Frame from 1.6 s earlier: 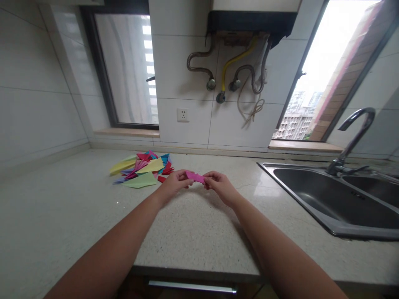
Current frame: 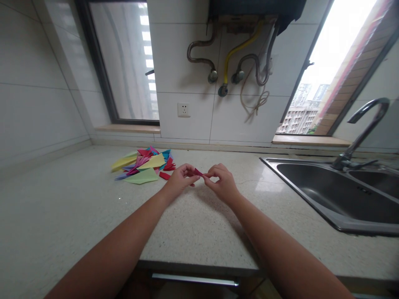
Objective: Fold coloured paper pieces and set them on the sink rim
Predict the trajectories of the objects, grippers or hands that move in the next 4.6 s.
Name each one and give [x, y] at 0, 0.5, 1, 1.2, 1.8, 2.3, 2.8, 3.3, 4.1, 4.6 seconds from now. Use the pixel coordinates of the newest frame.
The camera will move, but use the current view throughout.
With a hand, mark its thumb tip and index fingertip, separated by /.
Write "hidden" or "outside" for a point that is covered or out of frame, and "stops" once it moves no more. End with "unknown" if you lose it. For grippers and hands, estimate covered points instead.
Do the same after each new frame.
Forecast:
magenta folded paper boat: [199, 174] [203, 173] [202, 173] [203, 173] [200, 174] [194, 170] [193, 169] [201, 169] [207, 181] [208, 185]
left hand: [200, 177]/[196, 173] [201, 178]/[204, 174] [202, 179]/[205, 175] [203, 180]/[206, 176] [199, 177]/[201, 175] [191, 171]/[193, 170] [190, 172]/[192, 170] [198, 182]/[198, 179] [198, 178]/[199, 181] [197, 179]/[197, 187]
right hand: [205, 176]/[207, 180] [205, 173]/[207, 177] [205, 174]/[206, 177] [205, 173]/[206, 177] [202, 174]/[203, 177] [202, 179]/[202, 180] [204, 179]/[203, 180] [217, 171]/[216, 172] [218, 183]/[218, 185] [218, 182]/[221, 191]

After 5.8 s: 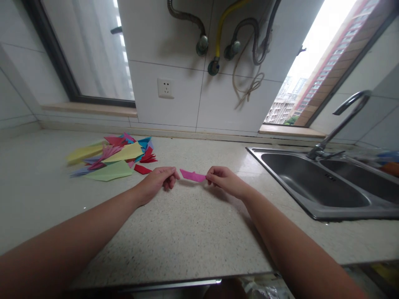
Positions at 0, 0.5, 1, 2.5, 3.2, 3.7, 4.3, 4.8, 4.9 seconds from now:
magenta folded paper boat: [193, 176] [260, 160] [264, 166] stops
left hand: [176, 169]/[179, 180] [179, 178]/[180, 186] [180, 179]/[181, 187] [180, 180]/[181, 188] [180, 180]/[181, 188] [180, 180]/[181, 188] [181, 182]/[181, 190] stops
right hand: [207, 176]/[208, 182] [267, 164]/[266, 166] [271, 172]/[271, 173] [266, 171]/[273, 174] [266, 169]/[273, 173] [267, 170]/[272, 172] [254, 160]/[254, 159] [183, 171]/[182, 173] [184, 170]/[182, 171]

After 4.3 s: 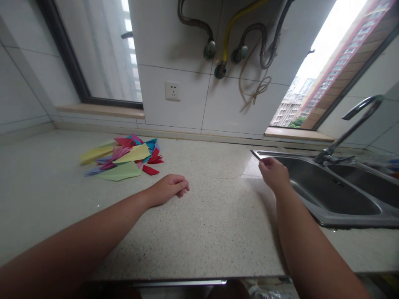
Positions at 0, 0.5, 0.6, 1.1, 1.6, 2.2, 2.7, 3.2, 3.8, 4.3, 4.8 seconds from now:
red folded paper boat: [150, 170] [150, 170] [150, 170] [150, 170] [164, 173] [183, 177] [183, 166] [180, 170] [180, 170] [179, 172] [181, 178]
left hand: [188, 184]/[188, 192] [188, 185]/[188, 193] [189, 186]/[189, 194] [154, 159]/[159, 157] unknown
right hand: [259, 164]/[259, 163] [190, 174]/[189, 176] [190, 172]/[189, 173] [199, 171]/[197, 172] [198, 172]/[195, 173] [192, 174]/[190, 178] [194, 170]/[192, 170] [191, 174]/[190, 169] [187, 174]/[185, 172] [184, 180]/[183, 179] [187, 177]/[183, 177]

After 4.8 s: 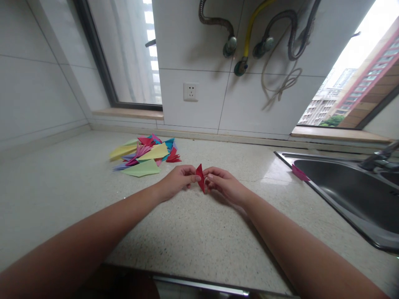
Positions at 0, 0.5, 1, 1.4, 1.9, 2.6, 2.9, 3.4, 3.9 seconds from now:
red folded paper boat: [201, 177] [202, 180] [202, 181] [203, 183] [203, 176] [197, 170] [196, 170] [200, 175] [198, 169]
left hand: [202, 178]/[200, 179] [203, 182]/[200, 182] [203, 183]/[202, 182] [203, 184]/[202, 182] [202, 177]/[204, 174] [197, 173]/[200, 172] [196, 171]/[198, 171] [193, 177]/[201, 176] [195, 170]/[201, 168]
right hand: [207, 177]/[202, 177] [204, 180]/[202, 180] [204, 181]/[204, 182] [203, 182]/[205, 182] [205, 175]/[208, 178] [206, 178]/[198, 176] [206, 179]/[196, 174] [203, 177]/[199, 182] [209, 169]/[208, 172]

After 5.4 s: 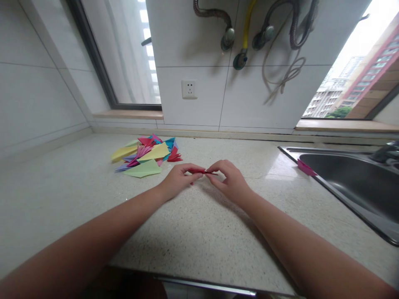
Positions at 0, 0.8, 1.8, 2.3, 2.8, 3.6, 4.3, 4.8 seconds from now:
red folded paper boat: [203, 172] [203, 169] [204, 167] [209, 168] [206, 167] [204, 162] [207, 161] [206, 168]
left hand: [203, 175]/[206, 171] [199, 170]/[202, 167] [202, 171]/[203, 169] [201, 169]/[206, 166] [200, 167]/[205, 165] [197, 166]/[199, 160] [196, 165]/[197, 161] [194, 165]/[196, 167]
right hand: [209, 175]/[209, 174] [207, 171]/[203, 169] [206, 173]/[204, 171] [209, 172]/[207, 165] [211, 170]/[208, 167] [218, 168]/[215, 169] [220, 167]/[219, 166] [221, 169]/[219, 170]

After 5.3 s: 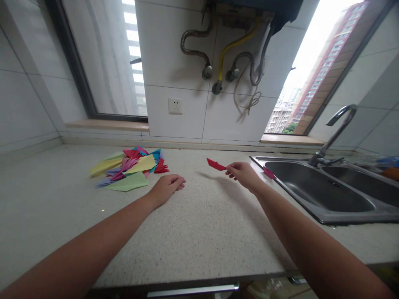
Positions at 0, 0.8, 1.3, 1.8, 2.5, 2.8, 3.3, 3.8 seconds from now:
red folded paper boat: [216, 165] [267, 172] stops
red spiky origami piece: [161, 167] [161, 167] [161, 167] [161, 167] [161, 167] [163, 166] [171, 169] [180, 170]
left hand: [184, 179]/[185, 183] [187, 186]/[187, 192] [188, 187]/[186, 192] [187, 187]/[187, 192] [182, 184]/[183, 186] [167, 175]/[166, 169] [172, 175]/[174, 168] [181, 173]/[178, 168]
right hand: [228, 168]/[226, 171] [271, 176]/[274, 178] [270, 177]/[274, 179] [257, 172]/[257, 172] [193, 187]/[190, 187] [196, 186]/[193, 186] [197, 183]/[194, 184] [197, 181]/[193, 181]

